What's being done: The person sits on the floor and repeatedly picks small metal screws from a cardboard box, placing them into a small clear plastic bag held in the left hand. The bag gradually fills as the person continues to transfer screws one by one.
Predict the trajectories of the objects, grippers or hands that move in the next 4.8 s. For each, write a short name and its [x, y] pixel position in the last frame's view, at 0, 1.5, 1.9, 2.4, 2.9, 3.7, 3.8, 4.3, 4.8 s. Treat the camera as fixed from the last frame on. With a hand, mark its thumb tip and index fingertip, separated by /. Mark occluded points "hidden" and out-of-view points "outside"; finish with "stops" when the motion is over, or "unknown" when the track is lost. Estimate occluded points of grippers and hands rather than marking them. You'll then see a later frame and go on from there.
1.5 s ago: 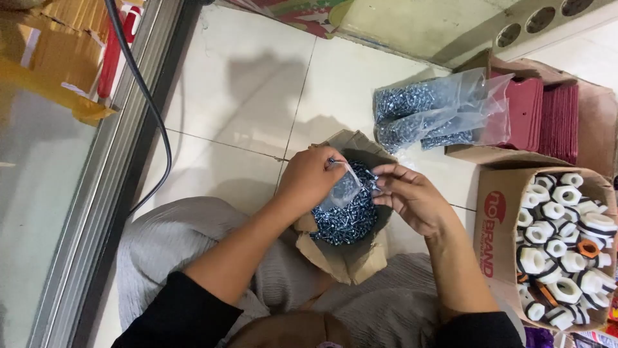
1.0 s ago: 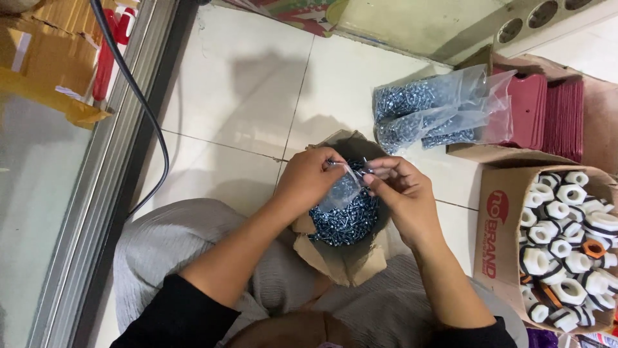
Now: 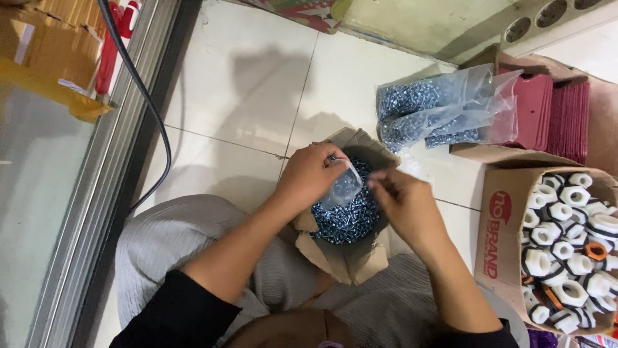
handful of metal screws: hidden hidden [370, 190] [368, 183] [386, 189] [386, 175] [383, 176] [398, 173] [363, 180]
right hand: [372, 186]/[370, 180] [337, 195]/[342, 191] [376, 187]/[361, 180] [371, 180]/[362, 184] [384, 187]/[367, 171] [391, 180]/[381, 165] [390, 174]/[380, 170] [400, 181]/[382, 157] [366, 184]/[360, 177]

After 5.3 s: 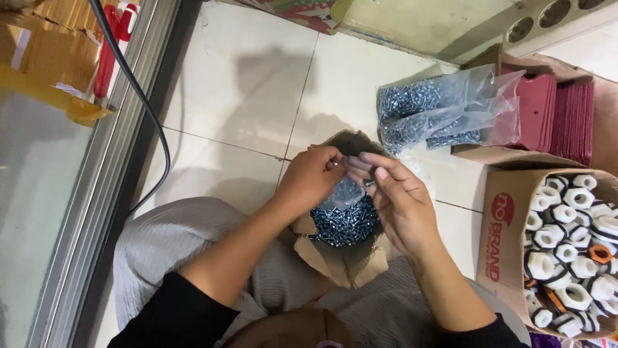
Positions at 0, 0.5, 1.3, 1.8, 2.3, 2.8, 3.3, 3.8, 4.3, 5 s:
handful of metal screws: hidden hidden hidden hidden [371, 195] [368, 181] [364, 183] hidden hidden hidden
right hand: [378, 172]/[363, 153] [380, 202]/[368, 193] [355, 212]/[356, 219] [351, 217]/[354, 222] [375, 189]/[363, 185] [370, 184]/[364, 175] [369, 184]/[355, 170] [377, 191]/[357, 169] [339, 220]/[350, 208] [328, 225]/[345, 214]

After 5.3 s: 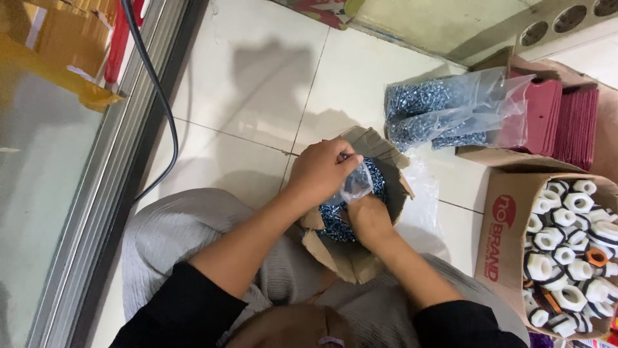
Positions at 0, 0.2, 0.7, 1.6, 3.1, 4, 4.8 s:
right hand: [331, 222]/[346, 214] [334, 220]/[346, 212] [334, 215]/[341, 209] [395, 171]/[382, 167] [383, 182]/[376, 170] [346, 221]/[354, 215] [353, 225]/[355, 216]

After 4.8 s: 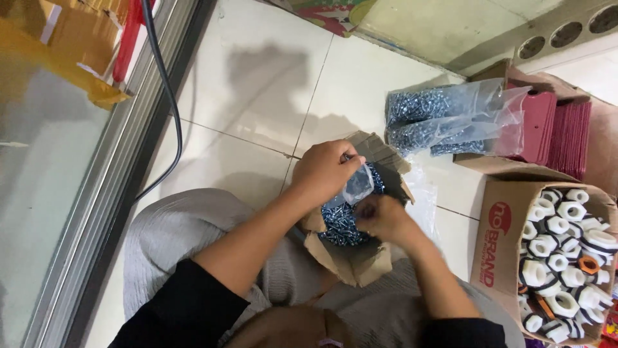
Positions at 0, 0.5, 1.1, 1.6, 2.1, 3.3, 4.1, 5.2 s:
handful of metal screws: [366, 212] [381, 189] [391, 187] [376, 178] [401, 175] hidden hidden hidden
right hand: [355, 226]/[356, 217] [380, 183]/[365, 177] [394, 171]/[372, 171] [379, 174]/[365, 166] [406, 186]/[393, 160] [371, 216]/[364, 213] [354, 221]/[356, 231] [394, 190]/[386, 180]

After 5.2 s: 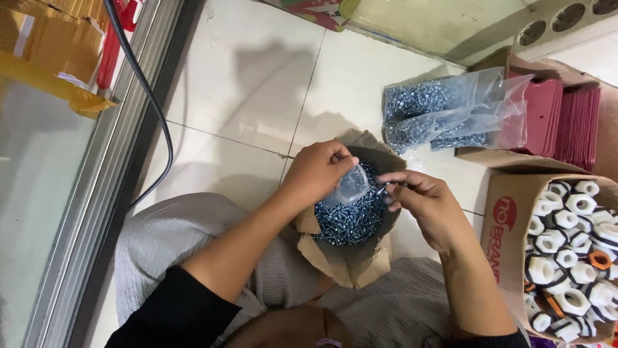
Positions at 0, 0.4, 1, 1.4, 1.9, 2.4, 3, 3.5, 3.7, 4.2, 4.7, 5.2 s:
handful of metal screws: [389, 194] [383, 182] [395, 180] [385, 174] [375, 173] [365, 182] hidden hidden hidden hidden hidden hidden
right hand: [390, 190]/[382, 179] [379, 186]/[380, 177] [396, 187]/[382, 166] [387, 181]/[379, 153] [375, 181]/[372, 151] [366, 185]/[353, 162] [360, 228]/[362, 227] [357, 222]/[361, 227] [345, 236]/[354, 226] [338, 225]/[339, 219] [342, 226]/[339, 223] [344, 235]/[338, 227]

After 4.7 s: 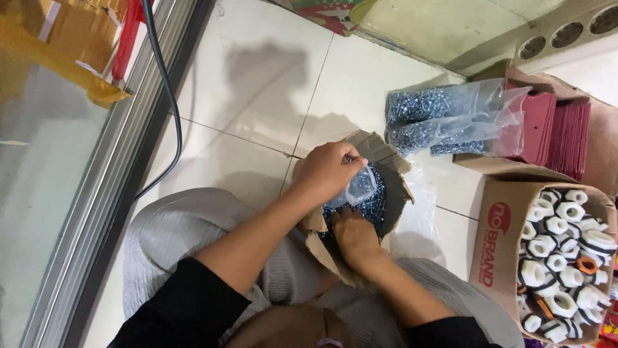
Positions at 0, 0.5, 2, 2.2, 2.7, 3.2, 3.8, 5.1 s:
handful of metal screws: hidden [350, 227] [386, 200] [392, 197] [400, 178] [405, 190] [380, 195] [381, 187]
right hand: [342, 225]/[339, 222] [347, 233]/[340, 225] [381, 184]/[364, 176] [386, 181]/[370, 174] [401, 186]/[390, 166] [408, 175]/[391, 173] [387, 189]/[364, 174] [386, 181]/[379, 182]

